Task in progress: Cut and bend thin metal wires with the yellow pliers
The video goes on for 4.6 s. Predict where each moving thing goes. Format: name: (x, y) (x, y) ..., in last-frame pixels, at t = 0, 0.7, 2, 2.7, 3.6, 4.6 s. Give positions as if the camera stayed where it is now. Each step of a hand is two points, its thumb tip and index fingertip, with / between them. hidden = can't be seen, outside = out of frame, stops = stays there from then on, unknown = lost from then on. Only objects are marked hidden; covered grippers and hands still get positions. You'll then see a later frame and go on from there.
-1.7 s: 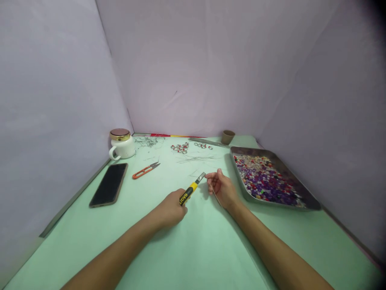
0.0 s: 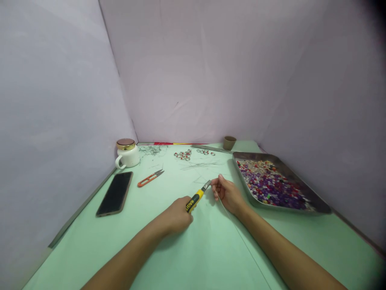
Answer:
yellow and black pliers: (197, 197) (196, 197) (197, 198) (195, 198) (195, 197) (184, 197)
right hand: (218, 175)/(212, 184) (218, 175)/(212, 183) (217, 175)/(211, 185) (217, 175)/(210, 185) (217, 178)/(209, 188) (213, 184)/(208, 197)

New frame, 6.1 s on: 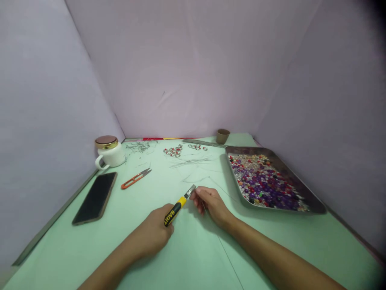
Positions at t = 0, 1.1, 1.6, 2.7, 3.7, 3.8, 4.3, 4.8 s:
yellow and black pliers: (179, 206) (176, 206) (169, 215) (170, 203) (169, 198) (169, 197) (167, 215) (166, 197)
long thin metal wire: (212, 226) (219, 232) (218, 227) stops
left hand: (169, 228)/(173, 223) (158, 232)/(166, 209) (167, 238)/(176, 227) (156, 226)/(166, 211) (149, 224)/(160, 202) (147, 219)/(158, 198) (162, 240)/(178, 228) (148, 224)/(158, 203)
right hand: (195, 188)/(192, 199) (193, 195)/(197, 206) (193, 192)/(197, 202) (192, 192)/(196, 201) (191, 192)/(196, 203) (191, 191)/(196, 202) (193, 192)/(197, 204) (191, 192)/(198, 205)

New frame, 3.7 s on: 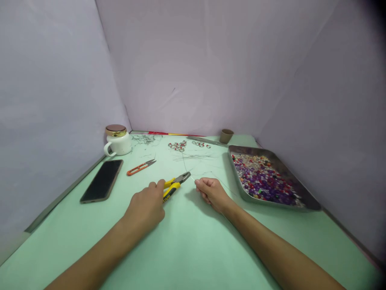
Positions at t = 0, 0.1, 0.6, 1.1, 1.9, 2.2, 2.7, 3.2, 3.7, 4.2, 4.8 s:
yellow and black pliers: (174, 185) (174, 185) (174, 195) (171, 184) (171, 185) (172, 182) (170, 192) (170, 181) (175, 193) (174, 197) (174, 199)
left hand: (154, 206)/(165, 189) (153, 202)/(163, 184) (169, 215)/(183, 209) (153, 206)/(163, 189) (162, 206)/(168, 202) (152, 202)/(161, 184) (168, 207)/(177, 202) (152, 199)/(160, 182) (167, 216)/(169, 212) (170, 218)/(173, 213) (171, 220)/(177, 211)

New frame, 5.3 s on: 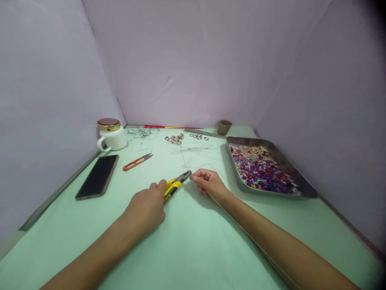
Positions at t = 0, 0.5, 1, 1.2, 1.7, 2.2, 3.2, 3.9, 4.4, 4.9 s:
yellow and black pliers: (174, 186) (172, 194) (172, 182) (171, 188) (171, 183) (169, 191) (170, 190) (167, 191) (169, 189) (171, 188)
left hand: (154, 207)/(165, 190) (168, 216)/(177, 206) (151, 203)/(161, 186) (164, 213)/(172, 207) (154, 204)/(166, 190) (166, 213)/(173, 207) (166, 210)/(177, 202) (163, 213)/(166, 207) (166, 214)/(171, 203) (162, 217)/(168, 208)

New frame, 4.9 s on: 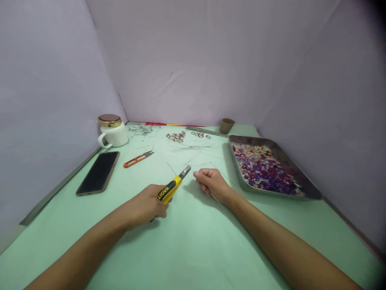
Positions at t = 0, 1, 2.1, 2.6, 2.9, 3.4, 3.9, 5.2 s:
yellow and black pliers: (173, 186) (174, 187) (174, 187) (160, 172) (171, 184) (173, 187) (174, 187) (168, 181)
left hand: (163, 215)/(169, 206) (169, 205)/(166, 205) (169, 202)/(171, 202) (158, 187)/(155, 188) (168, 201)/(163, 202) (170, 204)/(166, 206) (173, 204)/(174, 199) (167, 199)/(164, 197)
right hand: (194, 172)/(199, 183) (194, 173)/(195, 181) (193, 174)/(192, 181) (193, 178)/(192, 182) (194, 176)/(193, 181) (193, 177)/(192, 181) (193, 177)/(192, 181) (205, 161)/(196, 169)

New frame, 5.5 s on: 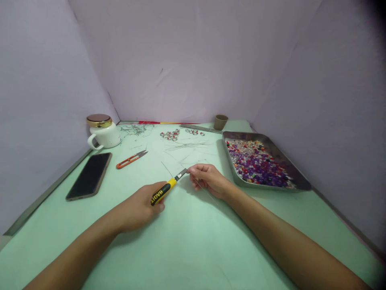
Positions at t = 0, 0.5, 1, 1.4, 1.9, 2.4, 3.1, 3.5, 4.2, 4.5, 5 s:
left hand: (164, 205)/(166, 202) (165, 211)/(171, 205) (160, 215)/(171, 204) (159, 215)/(172, 204) (160, 216)/(171, 204) (159, 217)/(167, 207) (160, 217)/(170, 205) (158, 218)/(166, 207) (160, 216)/(170, 204) (159, 215)/(169, 207) (161, 210)/(168, 207)

